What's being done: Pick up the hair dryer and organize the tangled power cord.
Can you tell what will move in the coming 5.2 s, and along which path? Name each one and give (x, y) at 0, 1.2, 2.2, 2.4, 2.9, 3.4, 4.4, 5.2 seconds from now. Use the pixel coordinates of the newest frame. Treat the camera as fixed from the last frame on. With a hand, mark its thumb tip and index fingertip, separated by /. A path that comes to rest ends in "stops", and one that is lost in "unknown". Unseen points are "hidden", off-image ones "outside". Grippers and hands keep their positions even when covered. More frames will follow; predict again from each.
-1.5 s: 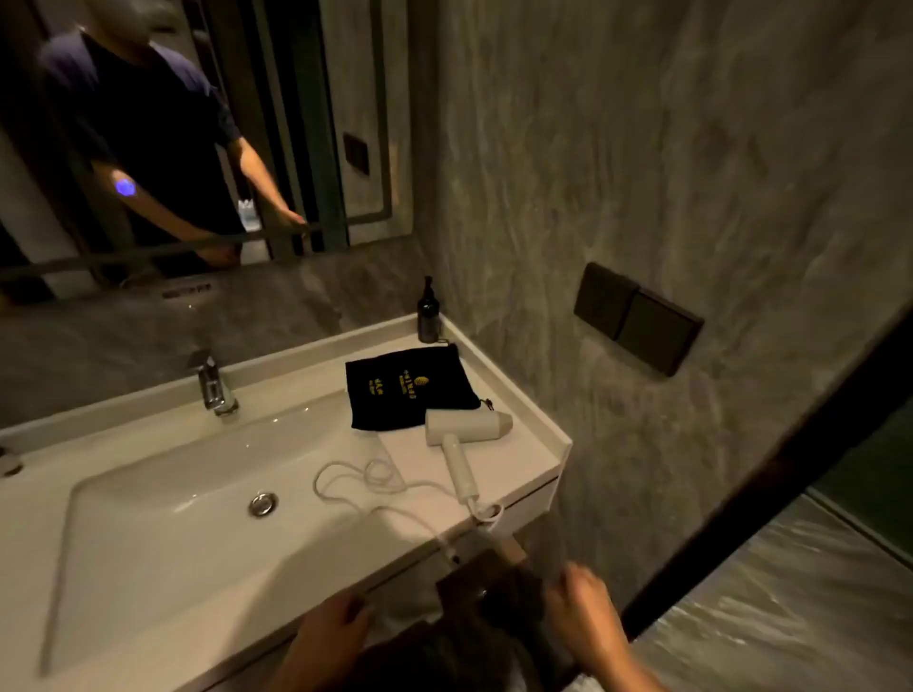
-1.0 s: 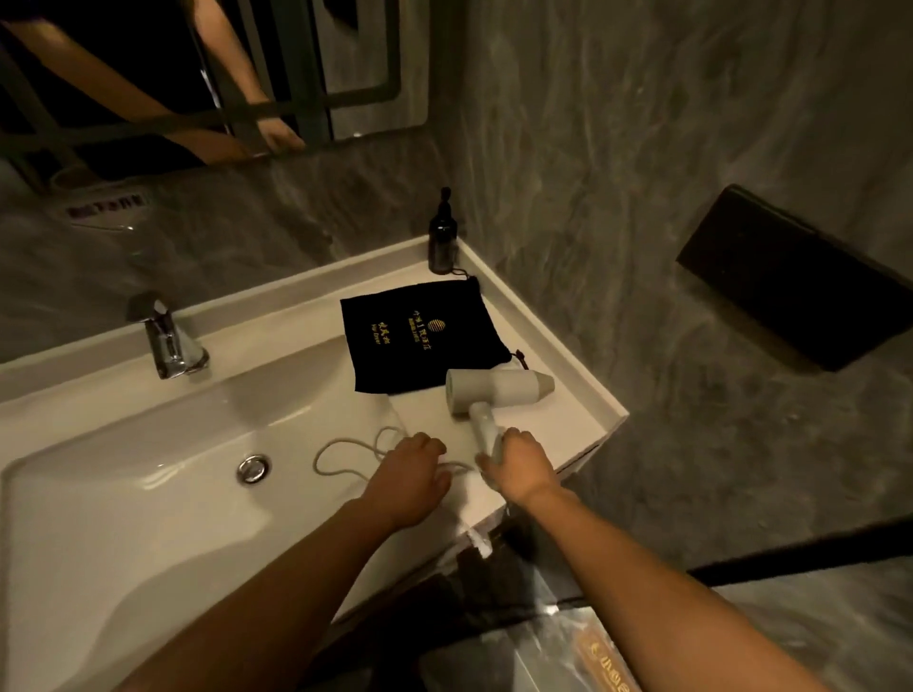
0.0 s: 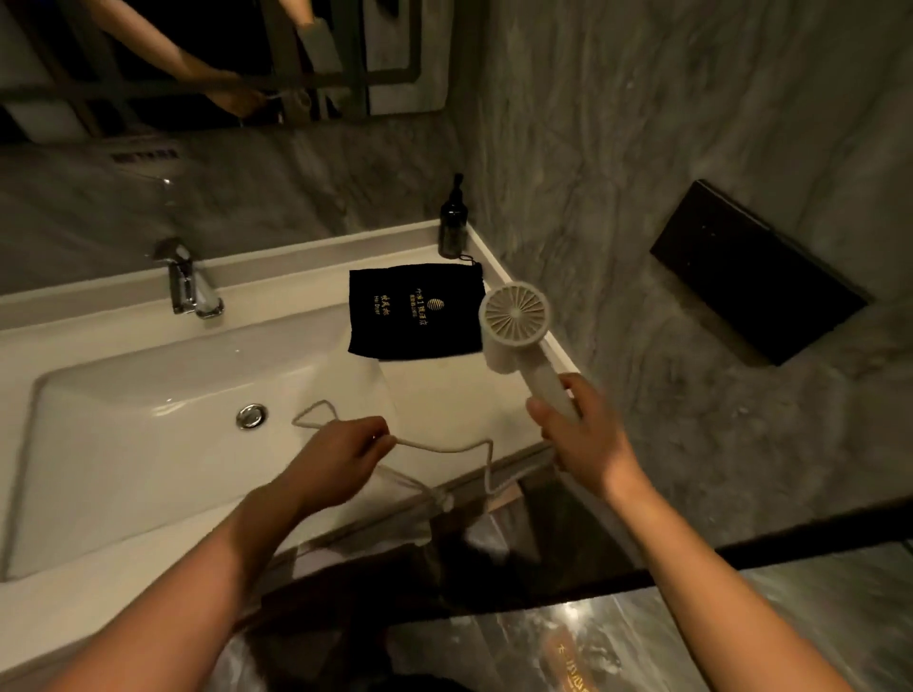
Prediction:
white hair dryer with cord: (519, 340) (361, 349) (475, 441) (547, 373) (465, 559) (503, 439) (496, 507) (497, 487)
left hand: (391, 436)/(382, 454) (360, 626)/(351, 680) (411, 489)/(428, 500) (410, 502)/(417, 555) (442, 427)/(420, 427) (410, 480)/(436, 503) (469, 402)/(459, 389) (536, 476)/(491, 487)
right hand: (531, 399)/(539, 396) (417, 421)/(394, 424) (604, 457)/(549, 484) (642, 427)/(585, 429) (541, 520)/(593, 554) (670, 474)/(579, 482) (658, 527)/(590, 547) (549, 463)/(601, 511)

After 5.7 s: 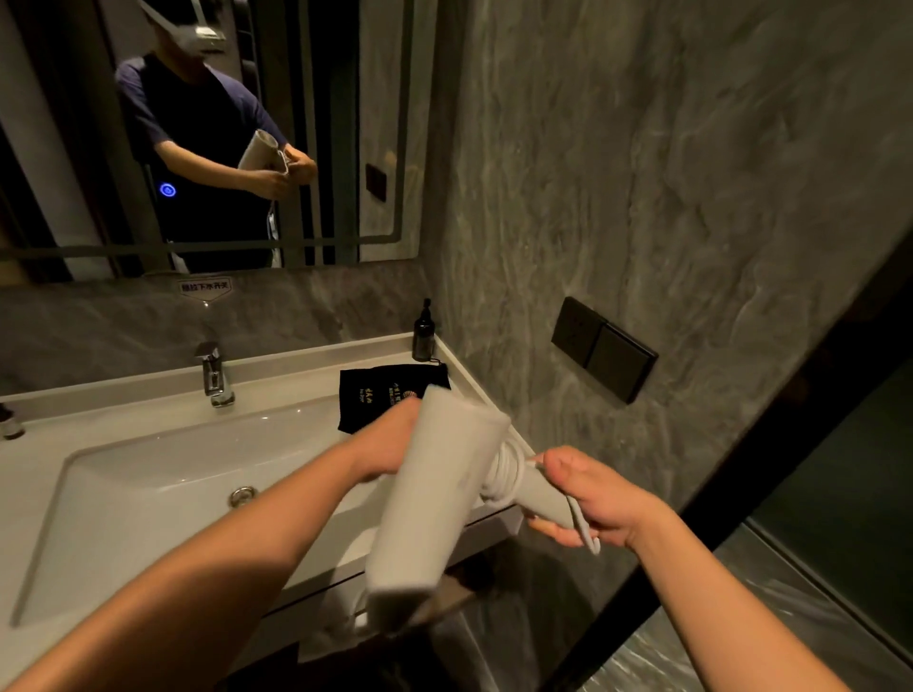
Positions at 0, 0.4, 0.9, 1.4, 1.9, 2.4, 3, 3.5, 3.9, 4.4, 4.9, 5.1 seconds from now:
white hair dryer with cord: (454, 478) (495, 386) (440, 497) (462, 406) (500, 431) (476, 518) (549, 418) (450, 545) (496, 402) (465, 493) (489, 488) (510, 415)
left hand: (450, 441)/(444, 444) (475, 493)/(469, 520) (466, 419)/(444, 408) (461, 462)/(468, 477) (492, 438)/(470, 440) (491, 435)/(473, 436) (470, 476)/(444, 496) (512, 405)/(481, 395) (489, 501)/(481, 538) (466, 436)/(446, 437) (468, 470)/(474, 470) (491, 509)/(492, 515)
right hand: (531, 453)/(510, 499) (538, 412)/(529, 455) (481, 475)/(522, 499) (530, 449)/(503, 451) (527, 449)/(547, 483) (556, 498)/(521, 519) (576, 433)/(578, 472) (524, 481)/(529, 552) (559, 435)/(531, 454) (509, 501)/(537, 529) (569, 495)/(529, 503) (568, 459)/(538, 473)

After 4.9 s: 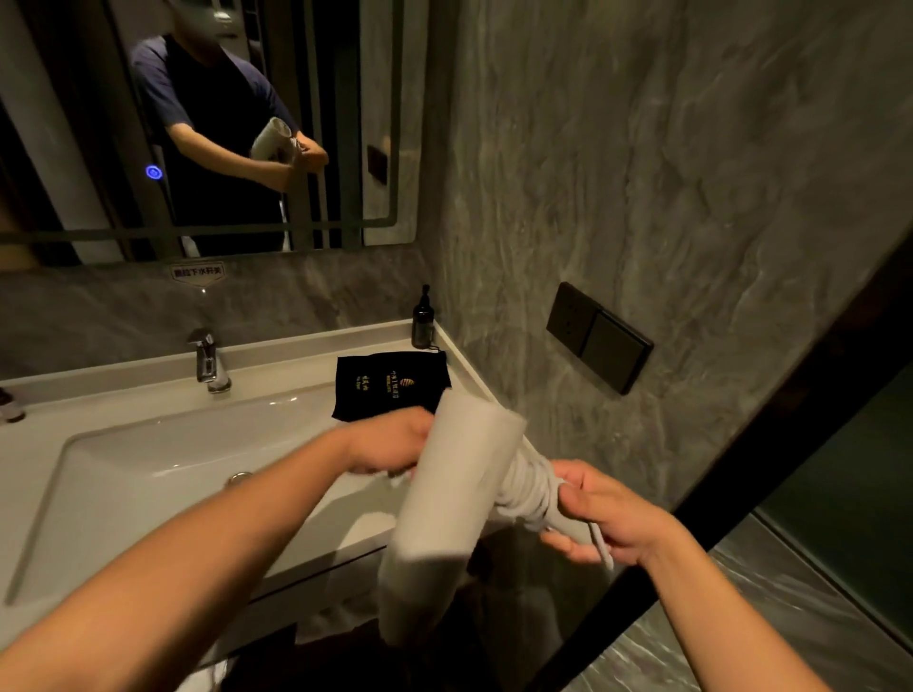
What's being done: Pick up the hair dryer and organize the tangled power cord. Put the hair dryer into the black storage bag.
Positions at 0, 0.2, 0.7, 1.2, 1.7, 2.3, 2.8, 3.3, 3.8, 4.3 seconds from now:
white hair dryer with cord: (464, 482) (492, 406) (472, 446) (458, 494) (442, 451) (486, 385) (488, 372) (493, 369) (484, 407) (463, 444)
black drawstring storage bag: (391, 384) (391, 384) (391, 384) (391, 384) (391, 384) (391, 384) (383, 387) (389, 393) (392, 417) (392, 422)
left hand: (446, 462)/(453, 463) (470, 503)/(470, 509) (466, 461)/(465, 474) (517, 475)/(504, 453) (482, 394)/(492, 378) (403, 385)/(402, 392) (460, 395)/(438, 393) (431, 414)/(422, 419) (409, 433)/(412, 430) (422, 453)/(421, 447)
right hand: (544, 492)/(506, 499) (549, 453)/(521, 467) (490, 484)/(506, 496) (477, 485)/(502, 497) (475, 435)/(475, 476) (502, 397)/(490, 421) (502, 380)/(494, 416) (514, 381)/(500, 414) (508, 420)/(485, 458) (486, 457)/(456, 480)

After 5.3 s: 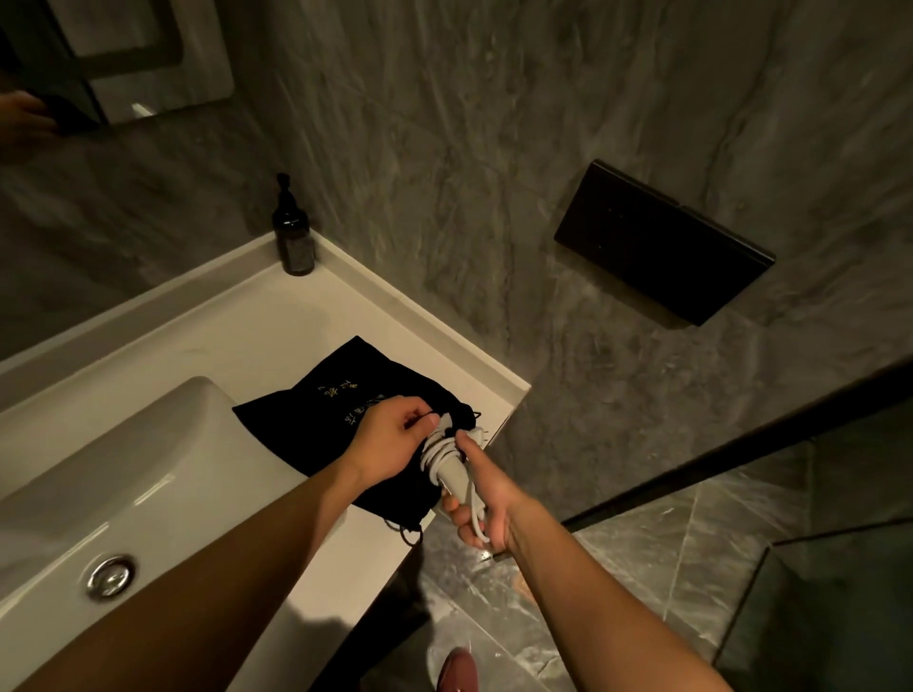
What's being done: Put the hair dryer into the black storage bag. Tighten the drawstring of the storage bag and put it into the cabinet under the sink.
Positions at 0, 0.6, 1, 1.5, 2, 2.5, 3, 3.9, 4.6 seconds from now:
white hair dryer with cord: (444, 457) (426, 450) (420, 444) (417, 452) hidden hidden hidden hidden hidden
black drawstring storage bag: (354, 418) (350, 410) (353, 408) (350, 417) (355, 430) (359, 428) (355, 442) (348, 439) (351, 457)
left hand: (435, 418)/(435, 427) (425, 416)/(425, 428) (409, 428)/(417, 433) (401, 456)/(405, 458) (415, 546)/(368, 571) (337, 559)/(348, 573) (236, 578)/(255, 583) (154, 630)/(163, 645) (373, 500)/(377, 482)
right hand: (460, 429)/(444, 489) (435, 466)/(426, 463) (426, 450)/(414, 433) (431, 469)/(417, 448) (480, 436)/(446, 415) (478, 441)/(491, 449) (522, 438)/(527, 456) (563, 435)/(571, 459) (429, 472)/(433, 476)

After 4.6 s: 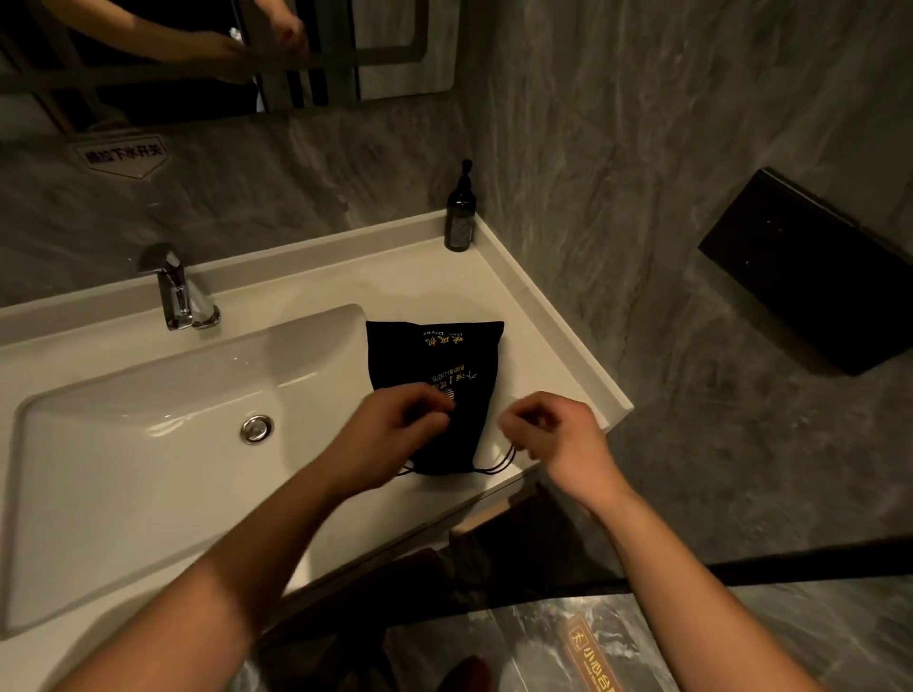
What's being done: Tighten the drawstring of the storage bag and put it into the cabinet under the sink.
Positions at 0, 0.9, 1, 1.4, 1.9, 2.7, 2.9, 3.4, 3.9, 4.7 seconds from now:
black drawstring storage bag: (439, 381) (431, 384) (436, 384) (441, 386) (449, 390) (561, 598) (569, 646) (518, 615) (496, 516) (482, 504)
left hand: (444, 419)/(453, 407) (428, 292)/(428, 307) (421, 313)/(412, 329) (420, 336)/(419, 333) (424, 346)/(416, 354) (507, 570)/(499, 564) (514, 616)/(505, 611) (483, 588)/(479, 590) (469, 484)/(473, 477) (458, 559)/(459, 526)
right hand: (499, 420)/(500, 423) (457, 430)/(465, 449) (477, 442)/(477, 453) (469, 449)/(447, 465) (496, 457)/(490, 454) (639, 670)/(637, 648) outside (562, 665)/(562, 652) (527, 547)/(527, 544) (503, 522)/(504, 510)

